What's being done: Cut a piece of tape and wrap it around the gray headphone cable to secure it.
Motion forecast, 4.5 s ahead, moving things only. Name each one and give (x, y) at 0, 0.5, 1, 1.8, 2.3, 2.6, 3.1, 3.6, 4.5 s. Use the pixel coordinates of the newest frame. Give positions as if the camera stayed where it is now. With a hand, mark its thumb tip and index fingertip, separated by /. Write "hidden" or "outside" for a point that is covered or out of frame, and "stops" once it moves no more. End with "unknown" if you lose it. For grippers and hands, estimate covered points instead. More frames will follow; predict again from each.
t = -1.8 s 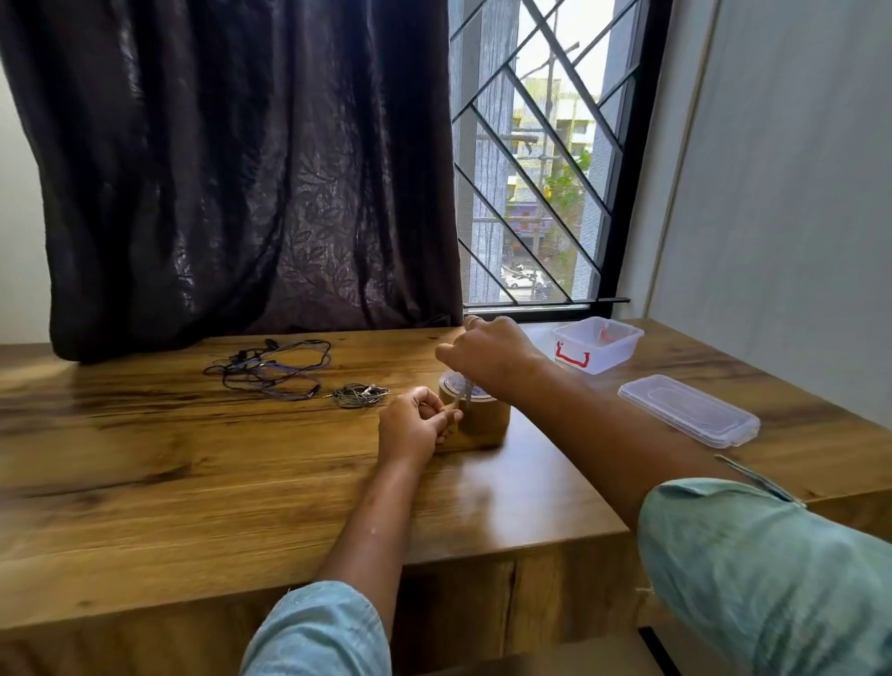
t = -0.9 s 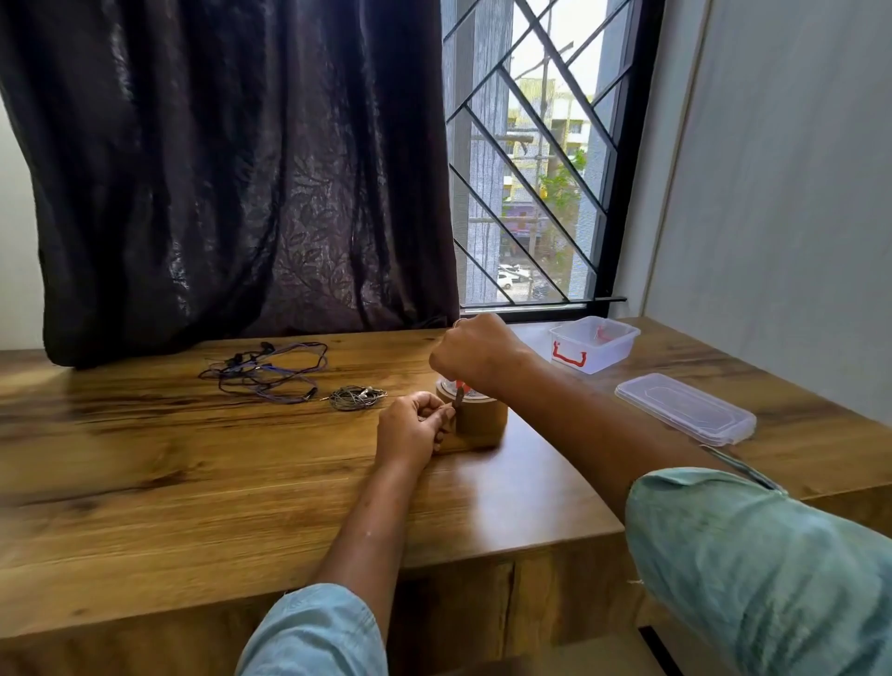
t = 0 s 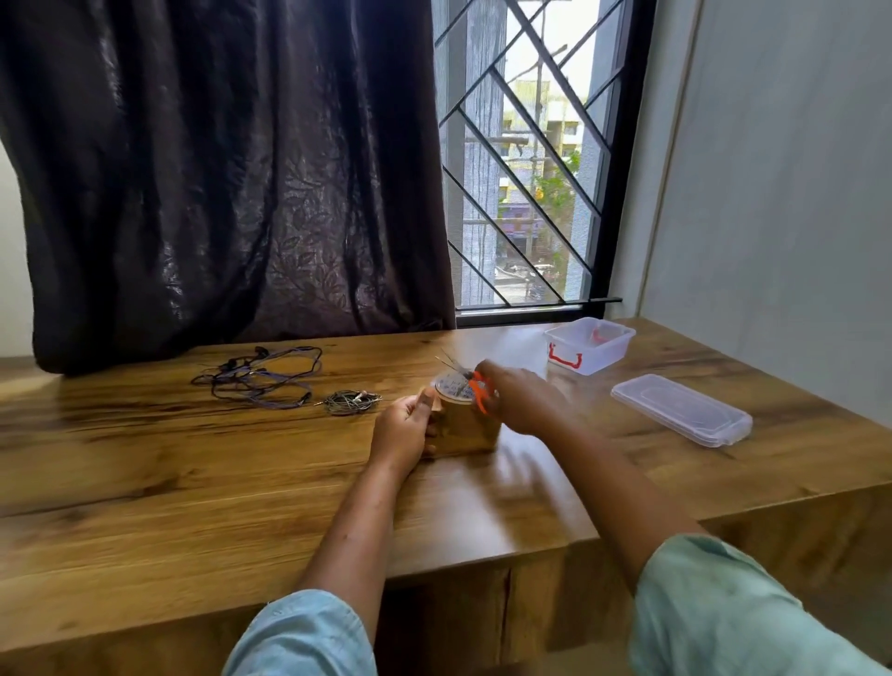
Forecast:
orange-handled scissors: (472, 382) (475, 378) (470, 380) (488, 385) (503, 378) (488, 382) (493, 381) (476, 395) (482, 417)
brown tape roll: (464, 408) (483, 376) stops
small piece of brown tape: (432, 397) (415, 388) (425, 392) (452, 406) (468, 394) (452, 402) (447, 411) (437, 406) (440, 406)
left hand: (430, 386)/(444, 405) (424, 383)/(428, 397) (437, 395)/(425, 388) (467, 426)/(453, 401) (464, 406)/(447, 383) (455, 416)/(452, 402) (431, 420)/(438, 413) (431, 410)/(441, 394) (424, 420)/(441, 402)
right hand: (479, 395)/(476, 379) (477, 382)/(479, 375) (453, 390)/(463, 381) (465, 411)/(473, 394) (472, 398)/(489, 383) (455, 401)/(475, 389) (461, 383)/(471, 387) (462, 418)/(487, 407) (492, 425)/(498, 419)

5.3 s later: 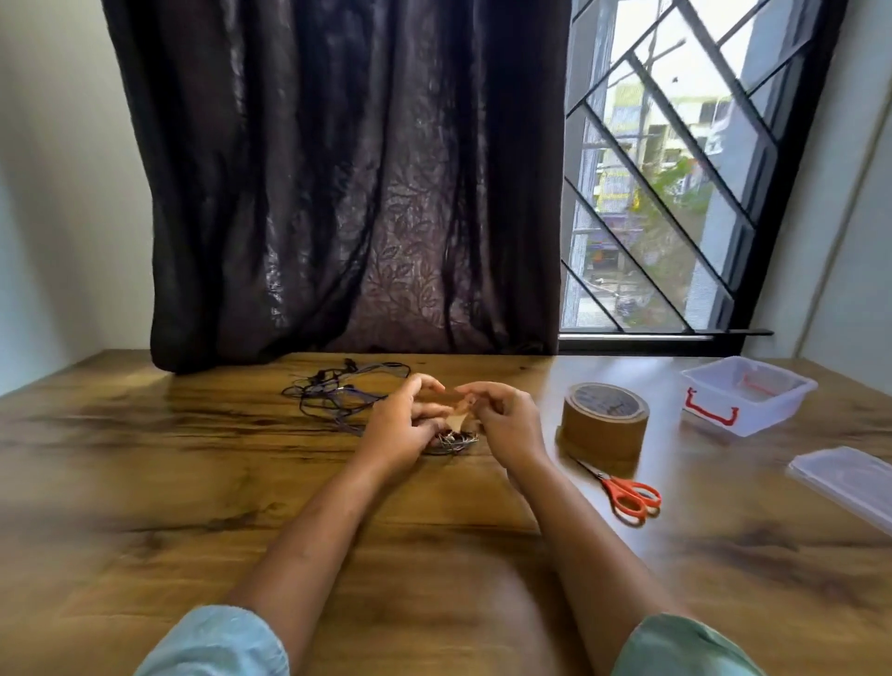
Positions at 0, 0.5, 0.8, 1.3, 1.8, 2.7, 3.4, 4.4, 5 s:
small piece of brown tape: (457, 420) (452, 408) (442, 416) (454, 403) (453, 373) (450, 383) (454, 381) (452, 380) (450, 388)
gray coiled headphones: (450, 440) (440, 439) (430, 432) (432, 430) (428, 432) (433, 418) (439, 429) (410, 399) (414, 396)
left hand: (441, 420)/(444, 395) (434, 452)/(444, 424) (432, 440)/(429, 442) (438, 447)/(428, 444) (422, 408)/(430, 411) (423, 379)/(433, 398) (435, 386)/(453, 394) (391, 370)/(399, 382) (396, 368)/(414, 356)
right hand: (477, 406)/(455, 393) (464, 402)/(461, 376) (441, 417)/(437, 383) (462, 407)/(453, 370) (428, 408)/(457, 332) (424, 420)/(446, 348) (431, 409)/(452, 351) (411, 426)/(456, 335) (417, 420)/(462, 335)

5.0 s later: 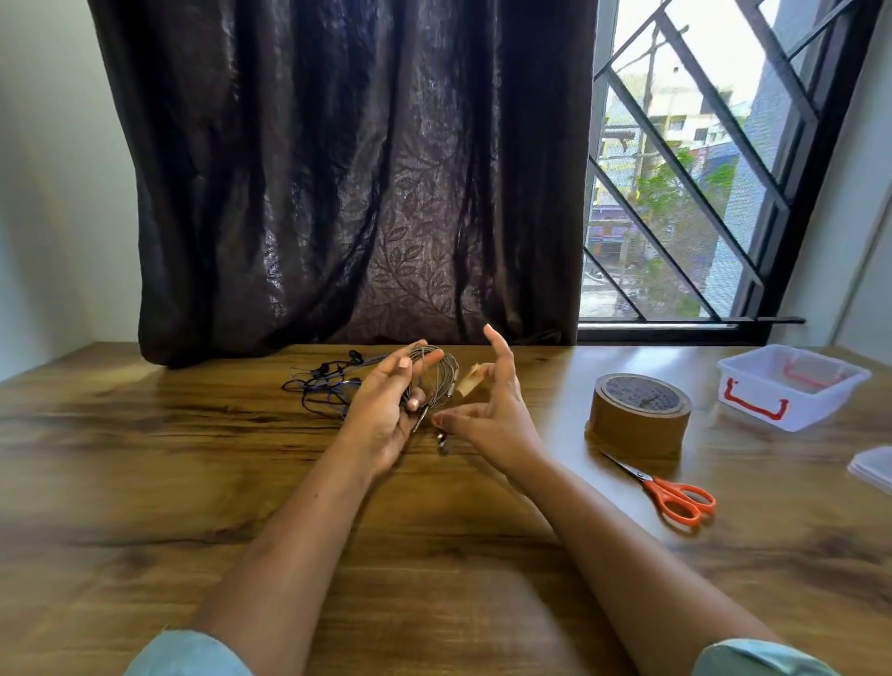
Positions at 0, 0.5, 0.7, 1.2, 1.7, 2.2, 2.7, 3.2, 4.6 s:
small piece of brown tape: (470, 381) (487, 365) (484, 373) (500, 368) (492, 373) (480, 370) (498, 367) (485, 377) (477, 365)
gray coiled headphones: (432, 389) (449, 398) (445, 400) (456, 405) (455, 413) (454, 421) (467, 392) (448, 389) (436, 393)
left hand: (409, 358)/(429, 345) (439, 373)/(460, 357) (434, 372)/(457, 359) (454, 376)/(456, 384) (440, 396)/(464, 385) (446, 381)/(463, 404) (460, 382)/(479, 363) (437, 368)/(463, 361) (416, 361)/(449, 366)
right hand: (434, 416)/(483, 322) (454, 400)/(483, 317) (462, 401)/(480, 320) (487, 379)/(509, 318) (457, 397)/(501, 326) (464, 387)/(494, 317) (469, 369)/(509, 322) (452, 387)/(498, 332) (458, 407)/(486, 307)

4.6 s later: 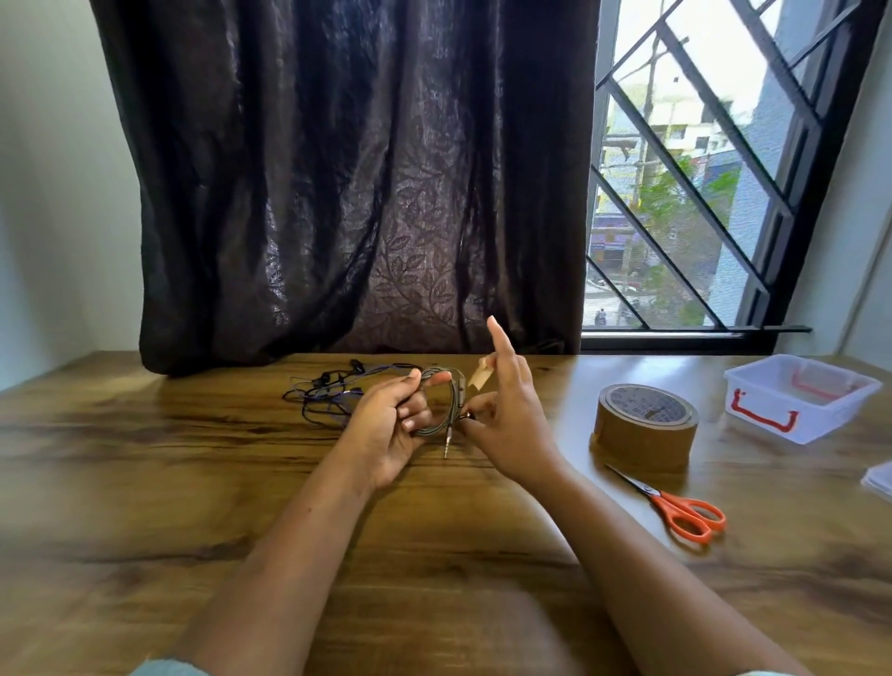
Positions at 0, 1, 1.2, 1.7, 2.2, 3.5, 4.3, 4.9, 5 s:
small piece of brown tape: (479, 376) (473, 365) (472, 366) (490, 371) (474, 368) (486, 369) (449, 399) (464, 397) (465, 397)
gray coiled headphones: (438, 404) (433, 403) (432, 405) (430, 400) (443, 436) (444, 407) (438, 425) (453, 433) (453, 433)
left hand: (418, 371)/(451, 377) (455, 410)/(453, 377) (454, 416)/(449, 375) (455, 414)/(456, 379) (462, 453)/(470, 423) (433, 387)/(438, 374) (436, 394)/(437, 390) (450, 401)/(453, 381) (451, 399)/(451, 373)
right hand: (460, 419)/(489, 317) (462, 410)/(471, 316) (461, 408)/(470, 315) (477, 396)/(506, 313) (460, 404)/(498, 309) (461, 402)/(510, 312) (460, 387)/(465, 345) (469, 407)/(457, 350) (470, 408)/(457, 352)

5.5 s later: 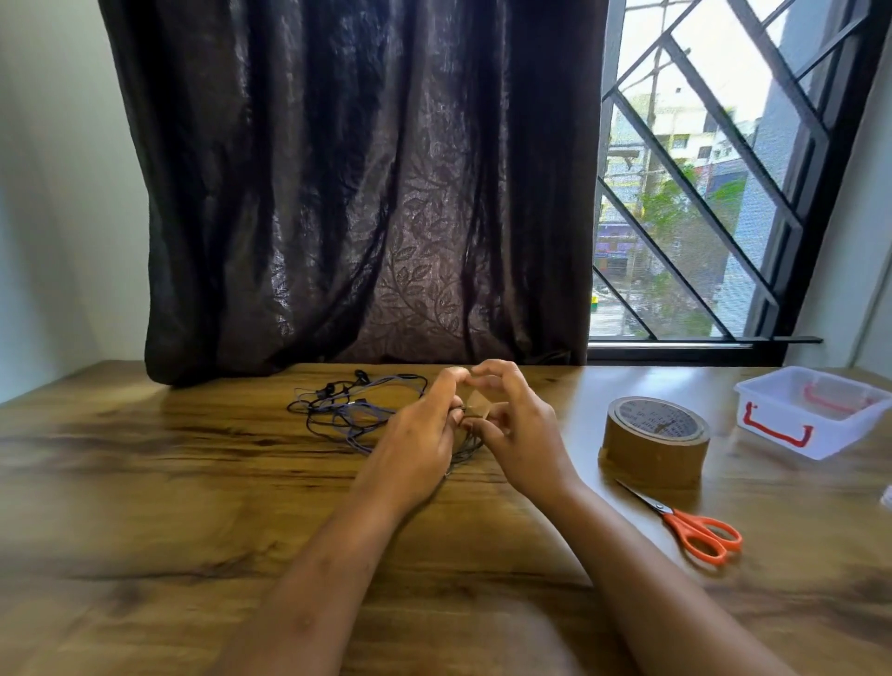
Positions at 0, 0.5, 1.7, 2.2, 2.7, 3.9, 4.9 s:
small piece of brown tape: (475, 401) (469, 396) (465, 405) (466, 418) (460, 421) (577, 460) (574, 485)
gray coiled headphones: (464, 436) (467, 439) (461, 435) (463, 445) (471, 452) (581, 497) (571, 532)
left hand: (464, 406)/(477, 377) (456, 406)/(470, 388) (463, 408)/(471, 399) (449, 406)/(457, 412) (456, 410)/(468, 429) (545, 488)/(553, 486) (545, 505)/(575, 489)
right hand: (466, 420)/(472, 373) (468, 417)/(476, 399) (463, 403)/(458, 427) (455, 424)/(454, 406) (467, 425)/(461, 418) (651, 577)/(646, 515) (575, 539)/(577, 539)

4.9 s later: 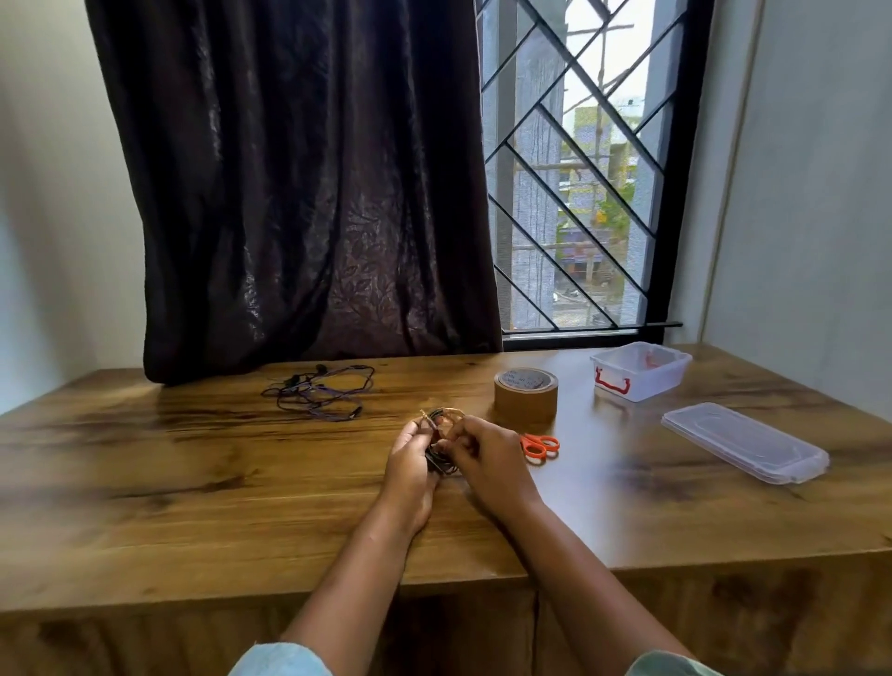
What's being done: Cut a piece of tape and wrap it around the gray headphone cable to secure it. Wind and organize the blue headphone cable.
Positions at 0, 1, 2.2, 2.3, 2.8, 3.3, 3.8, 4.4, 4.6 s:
small piece of brown tape: (449, 414) (431, 421) (668, 448) (671, 451) (664, 451) (664, 451) hidden hidden hidden
gray coiled headphones: (445, 440) (451, 446) (660, 471) (661, 471) (671, 469) (671, 469) hidden hidden hidden
left hand: (429, 426)/(447, 415) (433, 425)/(444, 412) (589, 456)/(615, 435) (586, 452)/(612, 432) (453, 415)/(475, 395) (307, 405)/(317, 393) (321, 404)/(334, 394) (329, 408)/(310, 381) (333, 404)/(320, 390)
right hand: (444, 442)/(444, 441) (459, 416)/(487, 394) (688, 428)/(684, 437) (700, 425)/(690, 433) (480, 456)/(471, 432) (374, 414)/(364, 401) (341, 422)/(345, 423) (381, 400)/(385, 399) (414, 353)/(404, 355)

